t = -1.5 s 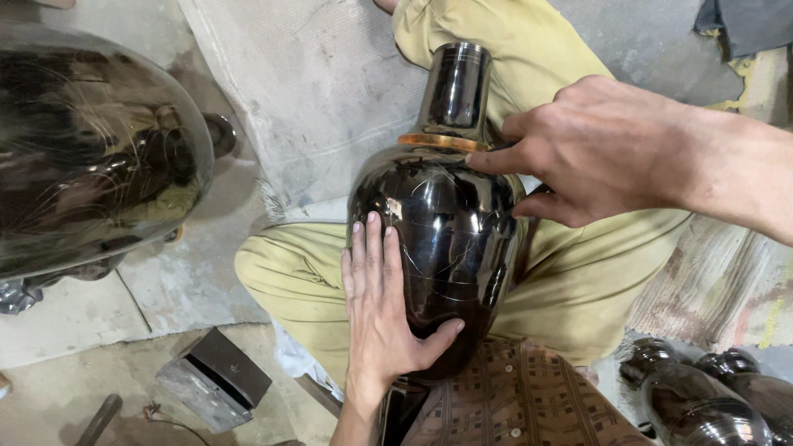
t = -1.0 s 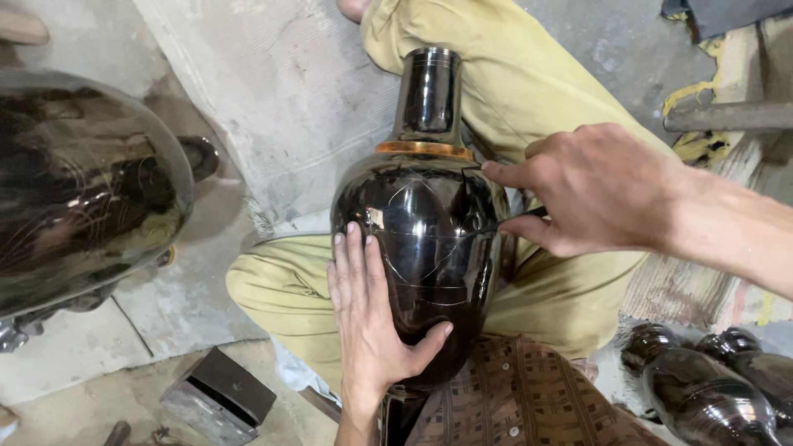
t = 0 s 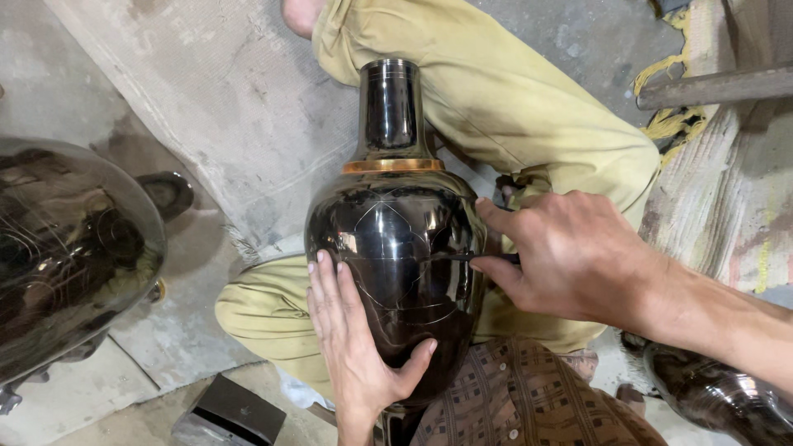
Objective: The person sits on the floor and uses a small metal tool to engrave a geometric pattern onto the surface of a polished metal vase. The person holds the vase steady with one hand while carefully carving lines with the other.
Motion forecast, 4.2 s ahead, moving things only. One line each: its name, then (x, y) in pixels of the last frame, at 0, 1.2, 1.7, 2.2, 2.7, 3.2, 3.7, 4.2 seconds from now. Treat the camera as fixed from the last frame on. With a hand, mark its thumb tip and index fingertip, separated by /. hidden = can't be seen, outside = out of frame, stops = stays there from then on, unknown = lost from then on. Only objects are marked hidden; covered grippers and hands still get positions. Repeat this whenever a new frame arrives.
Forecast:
dark metal divider compass: (506, 256) (521, 238) (540, 253) (539, 271) (501, 264) (497, 265) (499, 260) (491, 264)
left hand: (433, 335)/(333, 262) (313, 292)/(321, 238) (316, 282)/(330, 238) (438, 314)/(415, 280) (442, 303)/(438, 253) stops
right hand: (477, 261)/(479, 205) (506, 261)/(506, 233) (505, 275)/(521, 229) (507, 293)/(541, 219) (492, 284)/(481, 215) (486, 286)/(474, 217) (491, 282)/(485, 212) (485, 285)/(476, 217)

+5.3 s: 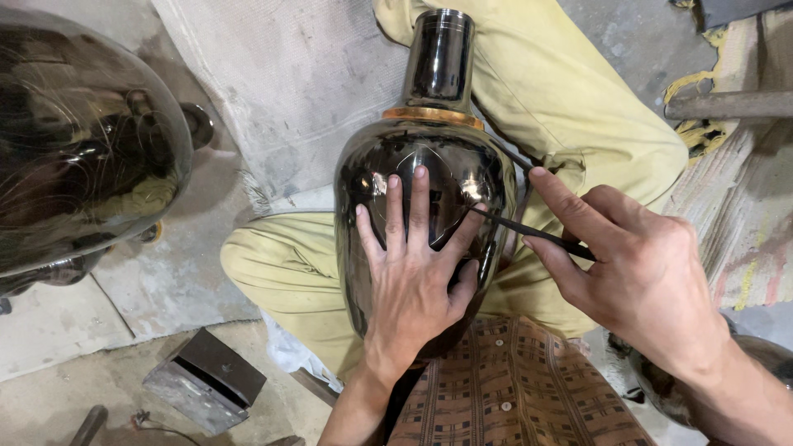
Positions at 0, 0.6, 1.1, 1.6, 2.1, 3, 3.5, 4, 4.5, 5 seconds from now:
glossy black vase with orange neck ring: (424, 211) (424, 212) (423, 210) (424, 210) (420, 203) (425, 199) (427, 201) (429, 207) (439, 204) (440, 226)
dark metal divider compass: (545, 221) (544, 221) (545, 214) (535, 176) (519, 151) (511, 149) (528, 172) (543, 186) (471, 226) (533, 229)
left hand: (475, 266)/(483, 208) (475, 266)/(484, 209) (473, 265)/(480, 209) (475, 267)/(480, 206) (481, 264)/(481, 197) (479, 267)/(476, 204) (478, 268)/(477, 202) (478, 273)/(471, 212) (508, 235)/(496, 208) (499, 226)/(501, 220)
right hand: (536, 246)/(539, 172) (533, 247)/(538, 173) (527, 240)/(527, 167) (528, 207)/(494, 136) (530, 185)/(482, 132) (532, 174)/(464, 130) (544, 174)/(498, 130) (533, 199)/(501, 142) (527, 204)/(496, 208) (488, 291)/(426, 95)

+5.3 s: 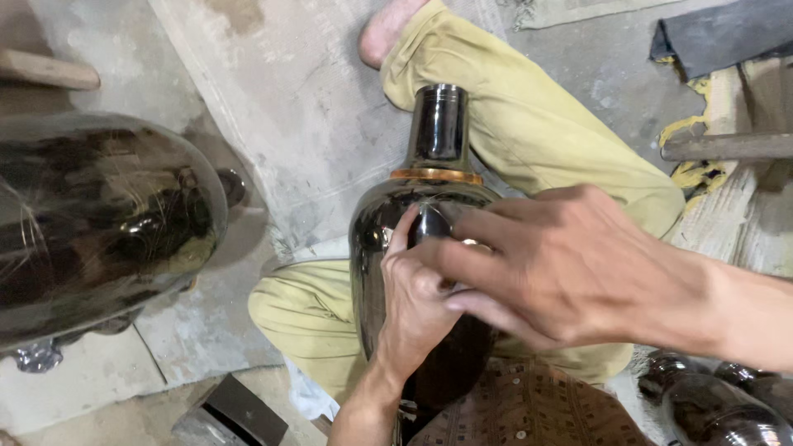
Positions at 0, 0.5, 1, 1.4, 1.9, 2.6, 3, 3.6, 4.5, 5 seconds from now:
glossy black vase with orange neck ring: (429, 263) (424, 251) (424, 245) (424, 243) (431, 249) (430, 248) (419, 270) (410, 273) stops
dark metal divider compass: (477, 258) (499, 210) (498, 194) (516, 217) (527, 248) (524, 249) (503, 243) (453, 296) (477, 298) (490, 299)
left hand: (488, 265)/(482, 266) (481, 289)/(415, 219) (478, 294)/(468, 245) (475, 292)/(467, 246) (475, 291)/(469, 252) (474, 289)/(466, 251) (420, 299)/(388, 240) (380, 277)/(370, 238) (380, 275)/(374, 233) (376, 272)/(371, 230)
right hand: (491, 284)/(454, 260) (525, 211)/(458, 200) (499, 231)/(458, 189) (511, 243)/(488, 179) (517, 263)/(520, 201) (513, 253)/(526, 210) (504, 254)/(500, 187) (454, 308)/(498, 302) (472, 287)/(491, 286) (527, 290)/(462, 287)

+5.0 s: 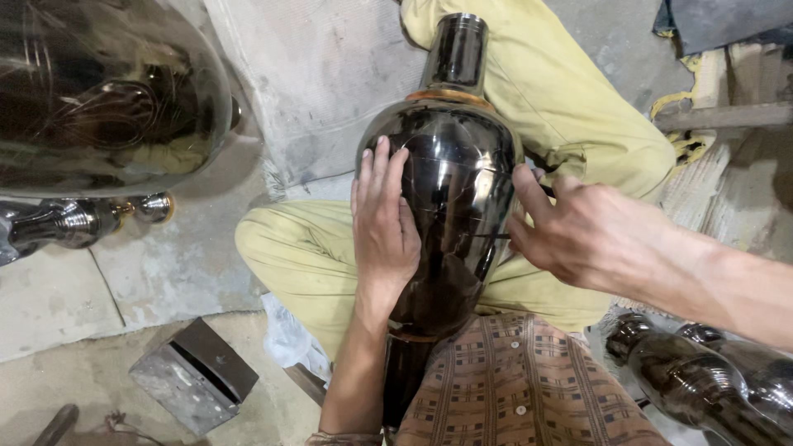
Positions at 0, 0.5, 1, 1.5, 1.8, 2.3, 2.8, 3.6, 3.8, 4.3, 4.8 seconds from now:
glossy black vase with orange neck ring: (439, 196) (441, 188) (445, 186) (449, 189) (450, 190) (460, 197) (435, 200) (449, 194) (452, 183) (440, 179) (438, 176)
dark metal divider compass: (520, 223) (514, 221) (530, 206) (537, 201) (537, 200) (565, 196) (543, 179) (592, 199) (594, 185) (559, 170) (560, 167)
right hand: (561, 213)/(491, 212) (494, 240)/(515, 164) (538, 223)/(509, 163) (533, 227)/(505, 168) (531, 230)/(506, 170) (559, 209)/(532, 147) (533, 176)/(520, 172) (572, 218)/(584, 169) (571, 205)/(619, 141) (550, 204)/(555, 133) (548, 197)/(553, 132)

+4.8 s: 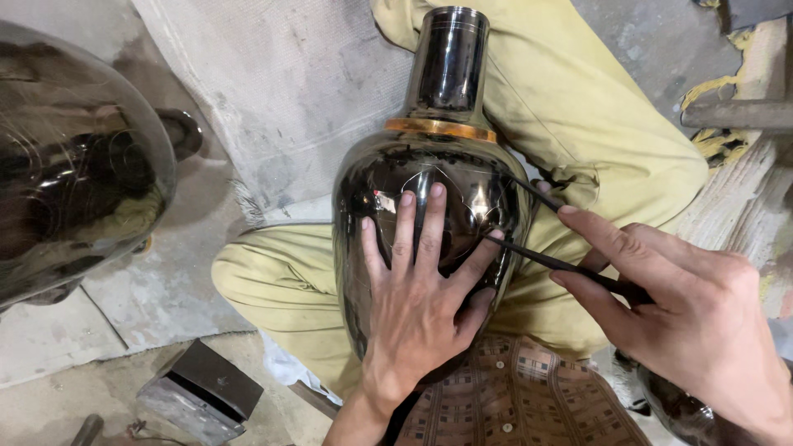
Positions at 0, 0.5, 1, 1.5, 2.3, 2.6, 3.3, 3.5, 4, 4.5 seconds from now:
dark metal divider compass: (576, 248) (573, 245) (571, 229) (570, 203) (542, 175) (548, 177) (509, 191) (508, 232) (521, 227) (520, 230)
left hand: (489, 297)/(501, 236) (491, 294)/(500, 235) (491, 294)/(495, 235) (491, 292)/(493, 232) (502, 297)/(503, 233) (500, 297)/(501, 237) (496, 297)/(444, 225) (446, 292)/(383, 220) (406, 294)/(380, 229) (406, 295)/(374, 232)
right hand: (560, 279)/(570, 205) (560, 283)/(566, 202) (548, 269)/(539, 182) (552, 242)/(523, 162) (549, 224)/(506, 174) (552, 223)/(514, 172) (558, 222)/(468, 202) (535, 243)/(460, 232) (567, 228)/(479, 208) (575, 237)/(479, 203)

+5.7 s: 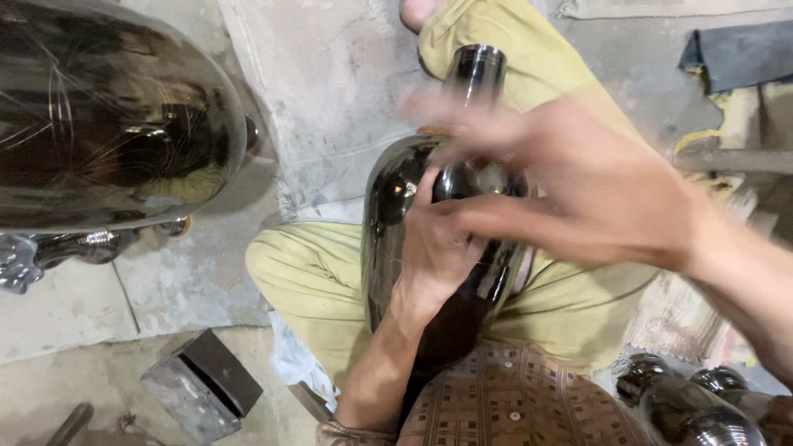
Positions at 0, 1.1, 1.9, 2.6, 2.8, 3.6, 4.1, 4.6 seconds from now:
dark metal divider compass: (477, 221) hidden hidden (543, 236) (552, 233) (552, 240) (542, 236) (540, 237)
left hand: (492, 214)/(502, 203) (470, 289)/(405, 192) (469, 287)/(408, 191) (467, 286)/(403, 191) (466, 285)/(404, 189) (462, 289)/(402, 192) stops
right hand: (467, 233)/(434, 130) (503, 257)/(515, 259) (515, 267)/(511, 249) (538, 262)/(492, 244) (561, 268)/(519, 247) (561, 273)/(564, 237) (588, 245)/(561, 216) (562, 252)/(541, 228)

